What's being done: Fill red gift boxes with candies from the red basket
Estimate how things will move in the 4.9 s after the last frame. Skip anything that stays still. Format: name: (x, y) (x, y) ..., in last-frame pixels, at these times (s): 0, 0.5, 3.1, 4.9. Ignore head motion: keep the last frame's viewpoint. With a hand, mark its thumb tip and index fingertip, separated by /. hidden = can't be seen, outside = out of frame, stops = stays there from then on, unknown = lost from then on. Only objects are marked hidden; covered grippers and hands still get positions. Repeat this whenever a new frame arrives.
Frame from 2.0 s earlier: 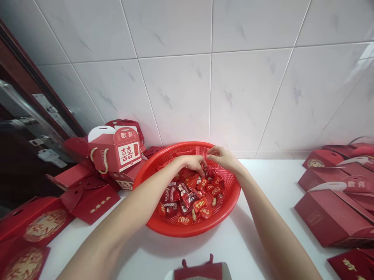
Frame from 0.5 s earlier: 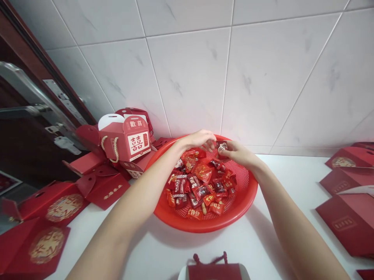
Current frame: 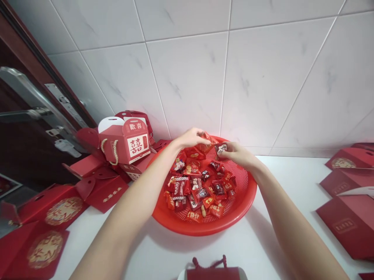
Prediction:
handful of red wrapped candies: (221, 149) (216, 139) (218, 147) (218, 146)
left hand: (211, 146)/(208, 144) (218, 138)/(215, 135) (202, 188)/(201, 176) (200, 184)/(196, 178)
right hand: (217, 156)/(214, 154) (216, 144)/(215, 145) (219, 151)/(217, 149) (219, 149)/(219, 147)

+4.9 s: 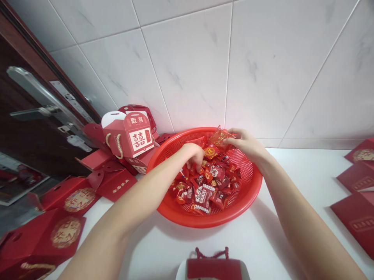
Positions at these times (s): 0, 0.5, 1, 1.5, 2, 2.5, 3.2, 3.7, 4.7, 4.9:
handful of red wrapped candies: (221, 138) (223, 136) (224, 134) (224, 134) (224, 133) (224, 132) (230, 128) stops
left hand: (203, 177)/(200, 171) (224, 163)/(216, 164) (205, 181)/(216, 163) (216, 171)/(216, 162) (225, 177)/(218, 167) (212, 162)/(223, 158) (224, 134)/(219, 127) (233, 171)/(233, 161) (229, 131)/(224, 129) (231, 133)/(222, 127)
right hand: (222, 141)/(222, 139) (223, 139)/(222, 136) (226, 136)/(223, 134) (225, 136)/(223, 134) (225, 136)/(224, 134) (225, 135)/(223, 134) (225, 129)/(231, 127) (225, 126)/(227, 127) (227, 125)/(227, 126) (224, 127)/(226, 127)

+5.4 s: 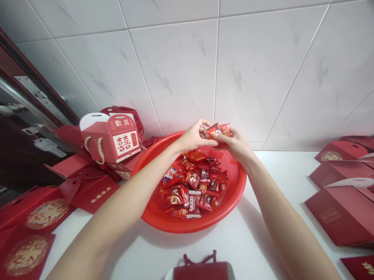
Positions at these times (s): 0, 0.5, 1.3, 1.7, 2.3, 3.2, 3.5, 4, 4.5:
left hand: (218, 144)/(210, 129) (198, 183)/(193, 173) (199, 131)/(199, 129) (204, 127)/(203, 128) (208, 131)/(210, 123) (199, 190)/(199, 184) (199, 198)/(201, 188) (211, 155)/(212, 146) (212, 136)/(215, 132)
right hand: (211, 132)/(214, 131) (212, 132)/(217, 133) (211, 135)/(214, 132) (208, 138)/(212, 133) (207, 144)/(207, 133) (206, 145)/(210, 138) (207, 145)/(210, 138) (207, 147)/(211, 137) (205, 146)/(207, 138)

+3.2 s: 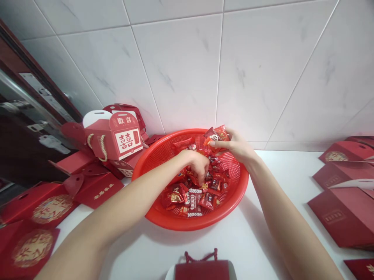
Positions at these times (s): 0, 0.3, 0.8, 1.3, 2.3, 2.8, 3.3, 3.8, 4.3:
handful of red wrapped candies: (217, 138) (218, 137) (220, 136) (217, 136) (217, 138) (217, 135) (216, 135) (219, 134) (232, 197)
left hand: (201, 188)/(201, 183) (201, 196)/(203, 186) (213, 154)/(214, 144) (214, 135)/(218, 131) (217, 128)/(220, 122) (216, 128)/(220, 123) (213, 125)/(219, 123) (210, 116)/(213, 119) unknown
right hand: (208, 143)/(212, 137) (209, 144)/(212, 137) (210, 145)/(213, 136) (207, 144)/(209, 137) (217, 131)/(216, 131) (214, 136)/(214, 132) (214, 136)/(212, 129) (217, 139)/(214, 129) (242, 235)/(216, 178)

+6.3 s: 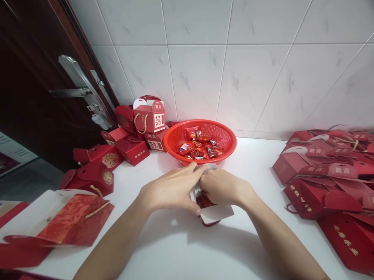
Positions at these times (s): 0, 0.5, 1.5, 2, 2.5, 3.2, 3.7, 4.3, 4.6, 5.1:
small red gift box with cord handles: (211, 205) (212, 199) (210, 198) (211, 194) (210, 195) (211, 196) (212, 196) (210, 202) stops
handful of red wrapped candies: (204, 201) (205, 190) (203, 192) (207, 187) (207, 187) hidden hidden hidden hidden hidden
left hand: (200, 213)/(211, 172) (200, 210)/(206, 177) (200, 208)/(210, 168) (198, 208)/(210, 166) (200, 179)/(211, 167) unknown
right hand: (209, 194)/(206, 194) (215, 184)/(209, 191) (214, 190)/(212, 196) (226, 180)/(213, 177) (224, 185)/(211, 175) (228, 182)/(223, 171) (225, 183)/(228, 168) (217, 198)/(212, 185) (213, 205)/(211, 184) (214, 203)/(212, 183)

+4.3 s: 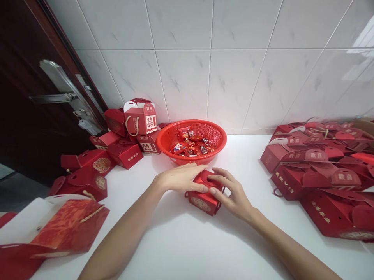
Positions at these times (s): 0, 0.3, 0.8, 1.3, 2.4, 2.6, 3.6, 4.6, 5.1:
small red gift box with cord handles: (205, 194) (206, 194) (205, 194) (206, 193) (225, 183) (228, 182) outside outside hidden
left hand: (210, 190)/(209, 174) (207, 180)/(211, 175) (204, 182)/(204, 179) (204, 183)/(204, 172) (205, 156)/(210, 143) (218, 174)/(223, 143) (219, 173)/(218, 155) (214, 175)/(216, 160) (185, 160)/(191, 144)
right hand: (210, 189)/(206, 178) (208, 196)/(205, 178) (208, 194)/(206, 177) (223, 174)/(222, 171) (233, 160)/(229, 150) (216, 161)/(217, 147) outside outside unknown

